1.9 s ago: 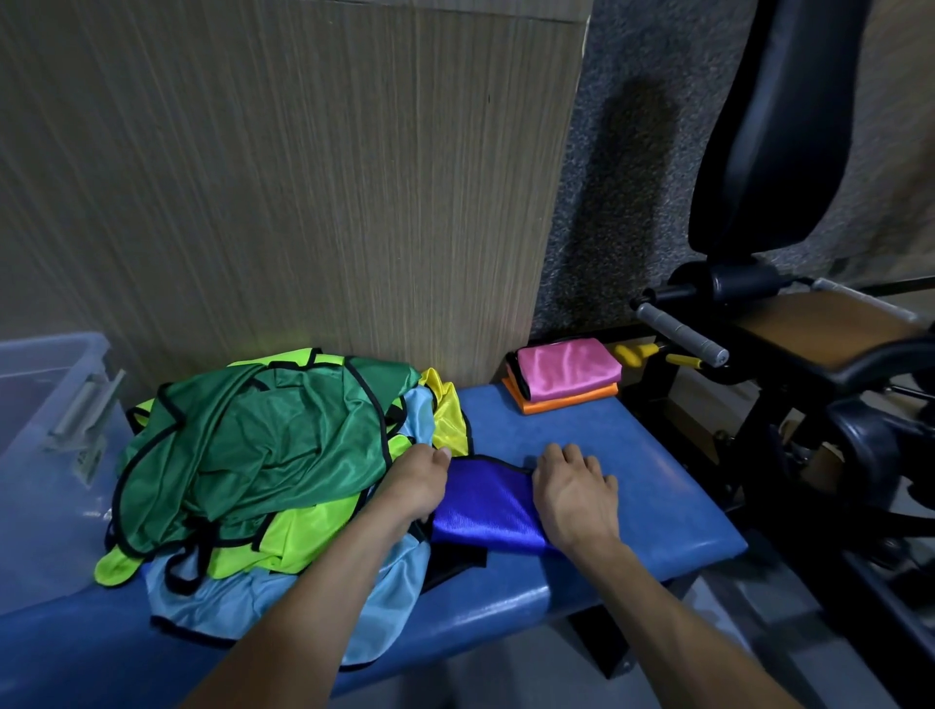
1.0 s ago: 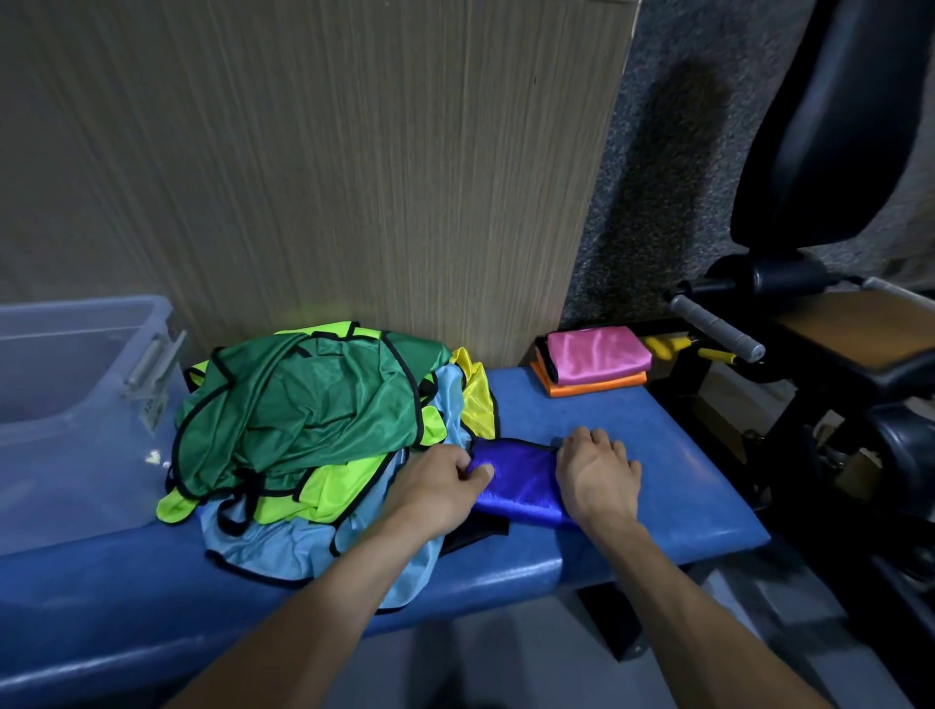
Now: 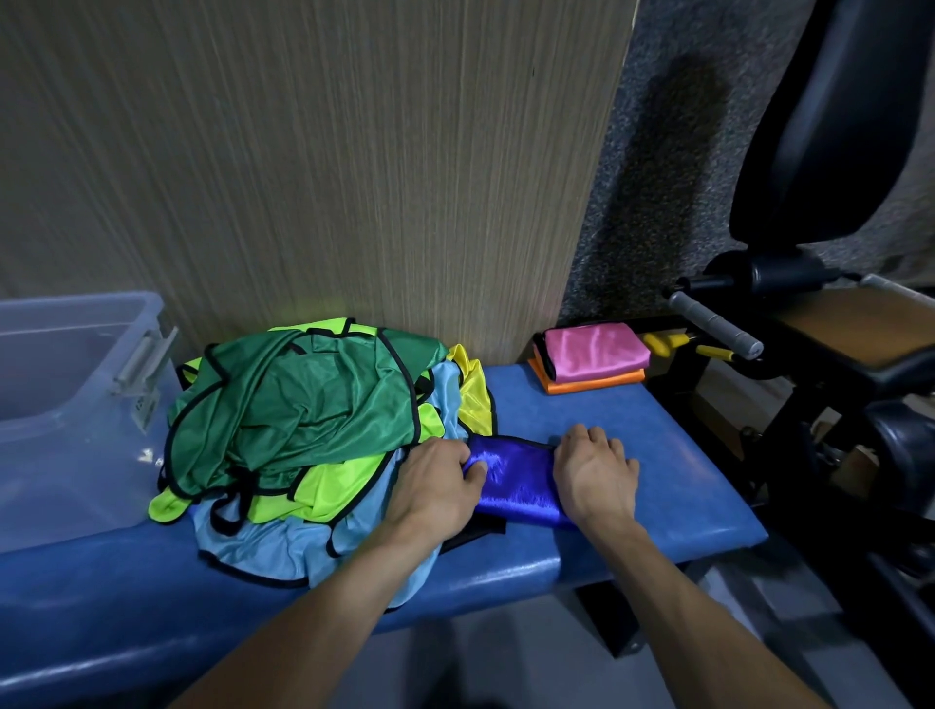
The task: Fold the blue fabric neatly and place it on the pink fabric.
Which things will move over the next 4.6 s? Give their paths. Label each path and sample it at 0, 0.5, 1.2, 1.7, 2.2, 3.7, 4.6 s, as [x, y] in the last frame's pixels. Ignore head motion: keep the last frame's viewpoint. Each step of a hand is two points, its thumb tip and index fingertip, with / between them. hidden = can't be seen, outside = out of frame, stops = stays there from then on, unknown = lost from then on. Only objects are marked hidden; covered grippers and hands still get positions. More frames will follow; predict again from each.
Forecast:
royal blue satin fabric: [519, 479] [519, 474] [520, 477] [522, 475] [524, 469] [616, 397] [607, 417]
left hand: [480, 456]/[454, 484] [486, 449]/[472, 445] [497, 428]/[497, 432] [475, 433]/[470, 426] [476, 441]/[483, 430] [616, 446]/[612, 399] [355, 450]/[347, 406]
right hand: [572, 443]/[577, 452] [572, 442]/[576, 453] [571, 442]/[577, 451] [565, 429]/[576, 447] [560, 415]/[572, 443] [626, 378]/[630, 381] [440, 427]/[443, 378]

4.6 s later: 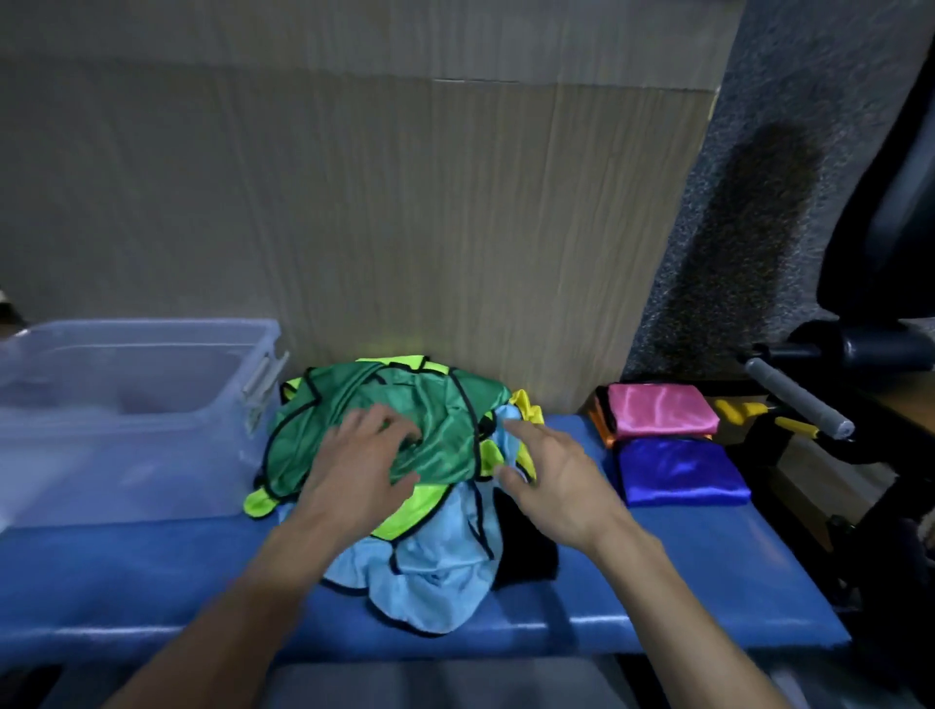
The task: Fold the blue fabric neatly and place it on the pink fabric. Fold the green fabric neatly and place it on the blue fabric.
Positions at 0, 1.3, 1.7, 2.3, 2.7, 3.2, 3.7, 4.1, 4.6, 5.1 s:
green fabric vest with black trim: [409, 417] [416, 493] [409, 468] [435, 457] [410, 481] [419, 471] [413, 475] [391, 475] [367, 549] [372, 552]
left hand: [418, 477]/[416, 436] [434, 527]/[407, 453] [339, 405]/[367, 385] [316, 337]/[323, 318] [379, 522]/[357, 523] [321, 517]/[330, 469] [296, 508]/[319, 464] [263, 375]/[278, 381] [355, 439]/[366, 390] [369, 404]/[369, 436]
right hand: [498, 466]/[504, 420] [511, 405]/[490, 398] [584, 415]/[558, 417] [625, 426]/[588, 413] [545, 490]/[550, 434] [537, 525]/[532, 496] [542, 491]/[554, 512] [566, 398]/[550, 427] [506, 448]/[505, 452] [496, 442]/[486, 459]

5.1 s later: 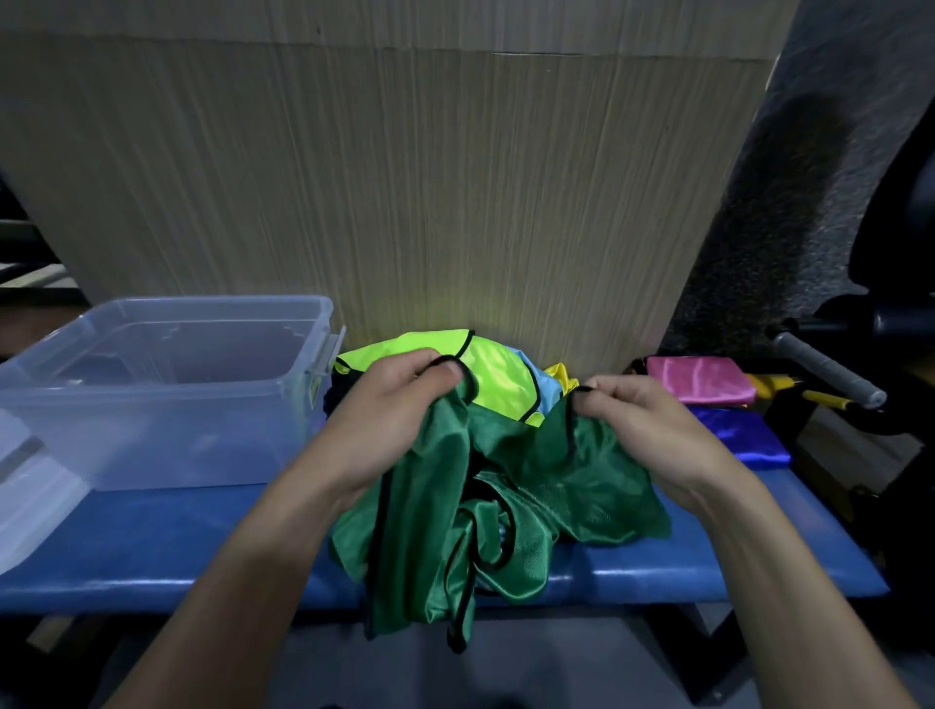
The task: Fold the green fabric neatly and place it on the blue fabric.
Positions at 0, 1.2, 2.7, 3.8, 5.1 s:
green fabric vest with black trim: [482, 494] [510, 510] [510, 523] hidden outside
left hand: [466, 364]/[457, 396] [528, 420]/[548, 445] [539, 400]/[534, 391] outside [400, 255]/[507, 273]
right hand: [570, 403]/[561, 419] [564, 373]/[594, 421] [555, 407]/[556, 425] unknown

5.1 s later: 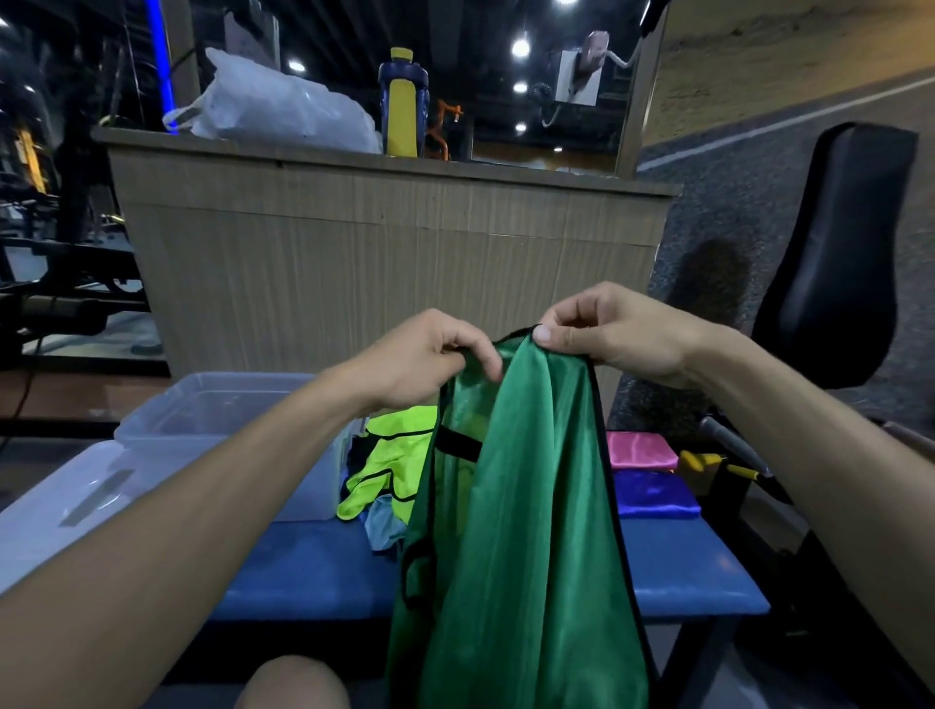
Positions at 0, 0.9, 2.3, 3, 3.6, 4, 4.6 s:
green fabric vest with black trim: [519, 534] [435, 530] [430, 469] [434, 450] [492, 443] [467, 485] [557, 499]
left hand: [452, 365]/[501, 377] [499, 335]/[473, 346] [410, 244]/[403, 261] [346, 253]/[344, 269] [356, 285]/[358, 302] [353, 326]/[347, 349] [571, 540]/[551, 480]
right hand: [534, 337]/[537, 361] [487, 476]/[532, 498] [535, 393]/[522, 392] [607, 403]/[597, 396] [629, 324]/[616, 328] [610, 308]/[595, 308] [551, 305]/[543, 301]

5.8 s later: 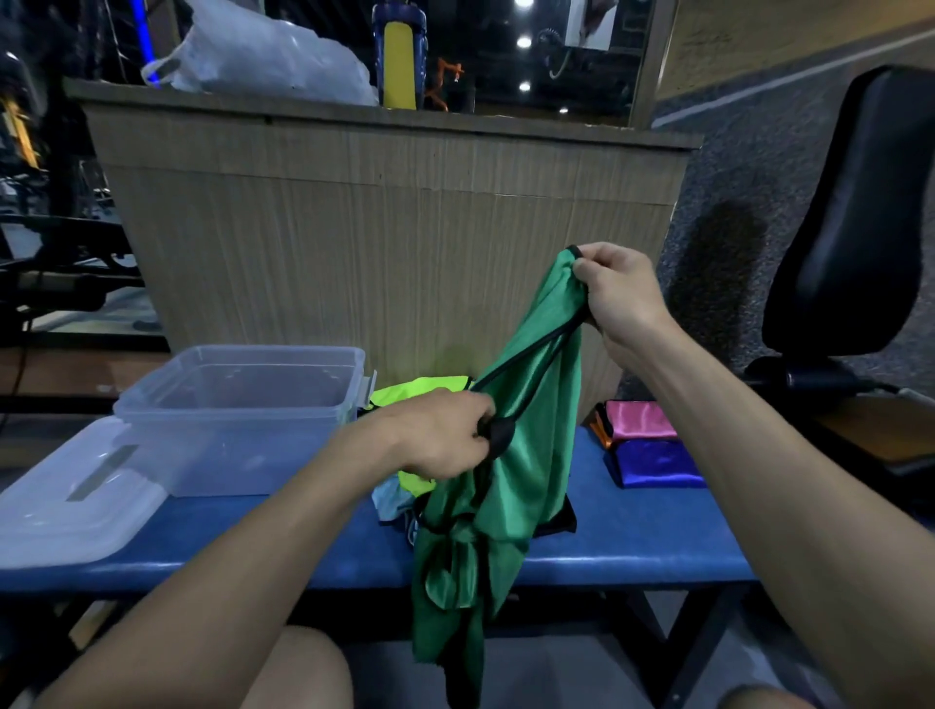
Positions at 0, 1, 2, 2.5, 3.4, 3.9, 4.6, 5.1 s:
green fabric vest with black trim: [504, 482] [576, 512] [536, 478] [492, 485] [520, 477] [493, 492] [494, 523] [508, 547]
left hand: [493, 433]/[469, 437] [572, 386]/[549, 368] [416, 440]/[384, 454] [379, 304]/[379, 329] [392, 322]/[379, 322] [382, 328]/[387, 333] [464, 366]/[468, 379] [511, 377]/[517, 398]
right hand: [577, 269]/[559, 266] [586, 290]/[577, 318] [658, 260]/[646, 283] [672, 365]/[674, 388] [683, 344]/[668, 341] [671, 387]/[660, 369] [562, 390]/[567, 375] [522, 378]/[515, 371]

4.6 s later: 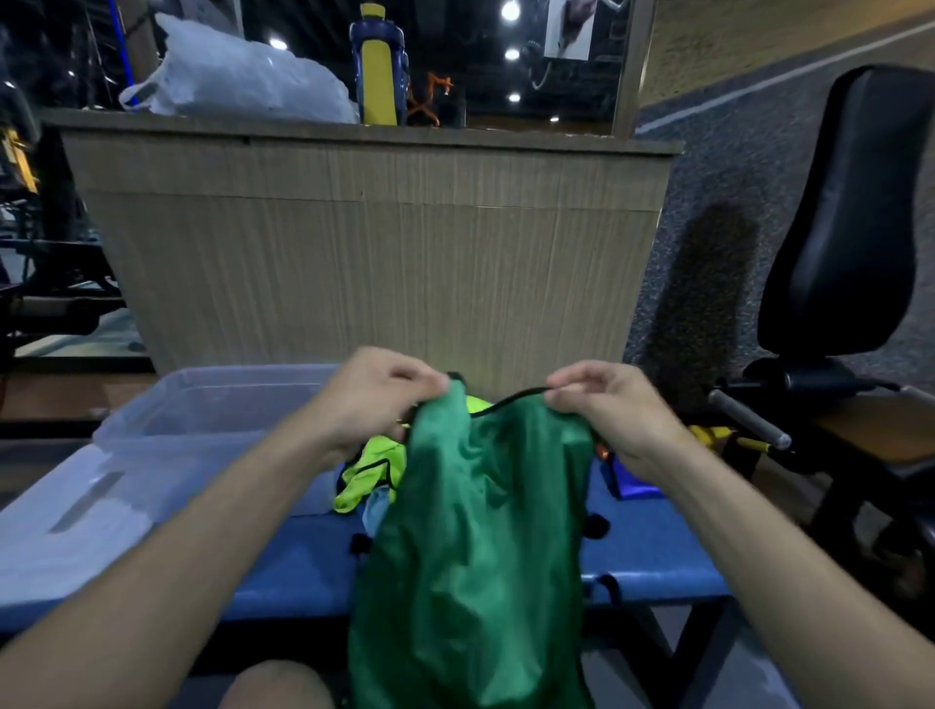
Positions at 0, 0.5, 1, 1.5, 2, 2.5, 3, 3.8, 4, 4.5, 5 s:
green fabric vest with black trim: [479, 548] [493, 574] [503, 558] [557, 552] [516, 558] [550, 550] [469, 534] [514, 486] [480, 494] [657, 546] [505, 474]
left hand: [443, 385]/[448, 398] [493, 395]/[499, 416] [447, 385]/[477, 400] [533, 540]/[530, 514] [490, 516]/[481, 492] [476, 503]/[464, 458] [494, 326]/[466, 345] [464, 288]/[433, 295] [476, 259]/[457, 272] [601, 391]/[609, 401] [381, 441]/[391, 447]
right hand: [547, 405]/[551, 391] [504, 396]/[497, 388] [533, 390]/[511, 368] [538, 357]/[507, 339] [548, 347]/[518, 332] [560, 341]/[527, 326] [578, 409]/[566, 404] [580, 310]/[569, 295] [576, 334]/[569, 326] [698, 396]/[679, 417] [435, 386]/[445, 379]

